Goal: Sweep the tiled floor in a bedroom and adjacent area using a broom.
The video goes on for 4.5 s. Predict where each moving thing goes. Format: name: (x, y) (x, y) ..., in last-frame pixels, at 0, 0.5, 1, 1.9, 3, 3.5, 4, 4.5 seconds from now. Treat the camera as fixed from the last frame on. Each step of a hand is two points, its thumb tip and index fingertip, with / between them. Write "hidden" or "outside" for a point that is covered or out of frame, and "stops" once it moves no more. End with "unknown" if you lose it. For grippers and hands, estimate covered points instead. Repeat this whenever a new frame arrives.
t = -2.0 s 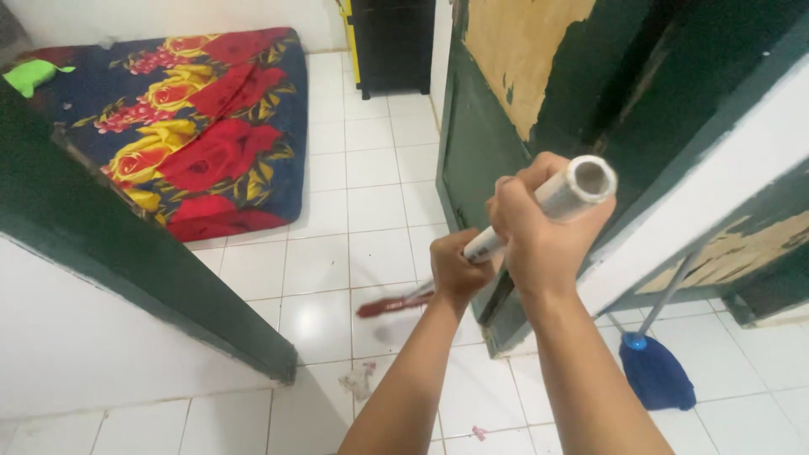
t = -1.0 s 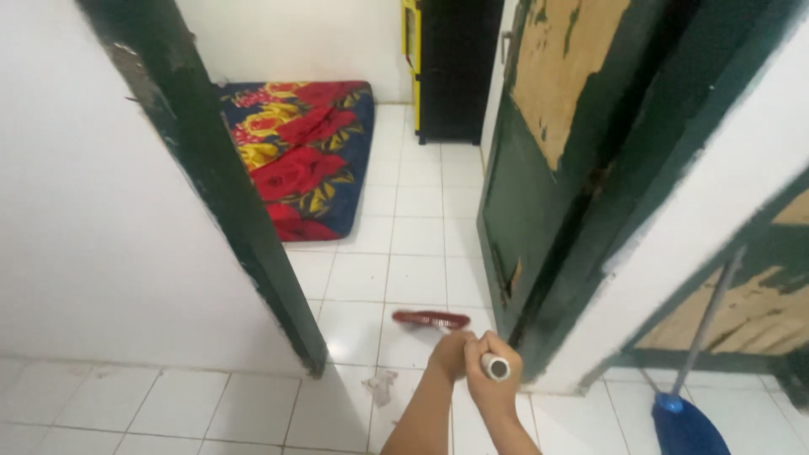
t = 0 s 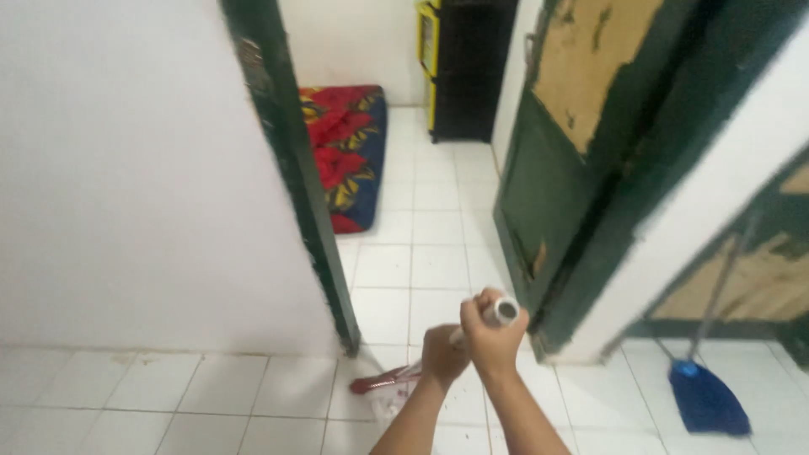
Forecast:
red broom with silver-white handle: (455, 339) outside outside (783, 271) outside outside outside outside
left hand: (477, 335)/(468, 347) outside/(797, 441) outside outside/(808, 311) outside outside outside outside
right hand: (470, 305)/(481, 324) outside (782, 446)/outside (785, 242)/(799, 257) outside outside outside outside

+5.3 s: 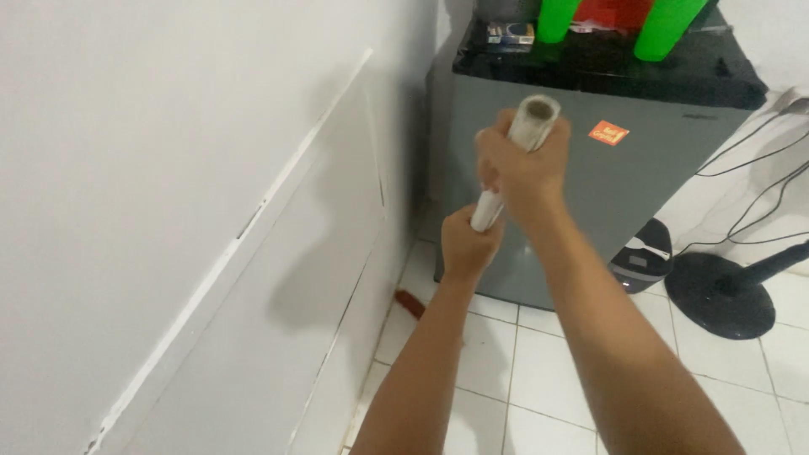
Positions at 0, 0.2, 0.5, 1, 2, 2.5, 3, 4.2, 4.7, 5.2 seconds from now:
red broom with silver-white handle: (487, 212) (474, 249) (501, 256) (607, 362) outside outside outside outside outside outside
left hand: (496, 221)/(491, 220) (494, 245)/(489, 239) (508, 256)/(501, 254) (612, 351)/(607, 339) outside outside outside outside outside outside
right hand: (481, 139)/(497, 155) (460, 212)/(478, 231) (516, 193)/(544, 224) (625, 341)/(638, 379) outside outside unknown

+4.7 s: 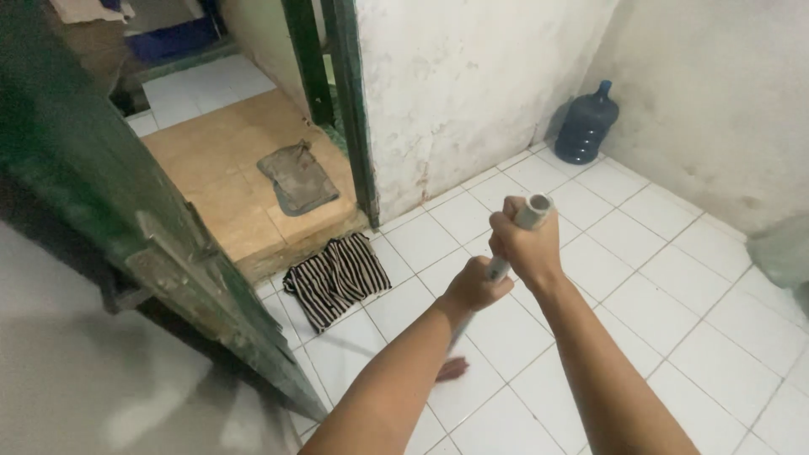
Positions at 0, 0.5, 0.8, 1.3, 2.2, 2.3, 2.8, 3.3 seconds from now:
red broom with silver-white handle: (498, 268) (479, 165) (477, 204) (522, 186) (489, 193) (484, 178) (506, 242) (568, 215)
left hand: (510, 285)/(503, 287) (487, 176)/(485, 179) (485, 216)/(480, 212) (534, 213)/(525, 219) (507, 227)/(498, 235) (499, 213)/(487, 221) (516, 274)/(513, 274) (567, 252)/(555, 258)
right hand: (496, 223)/(512, 236) (479, 145)/(486, 154) (486, 188)/(491, 195) (513, 122)/(520, 124) (469, 127)/(479, 128) (472, 96)/(482, 101) (500, 203)/(507, 209) (583, 131)/(590, 152)

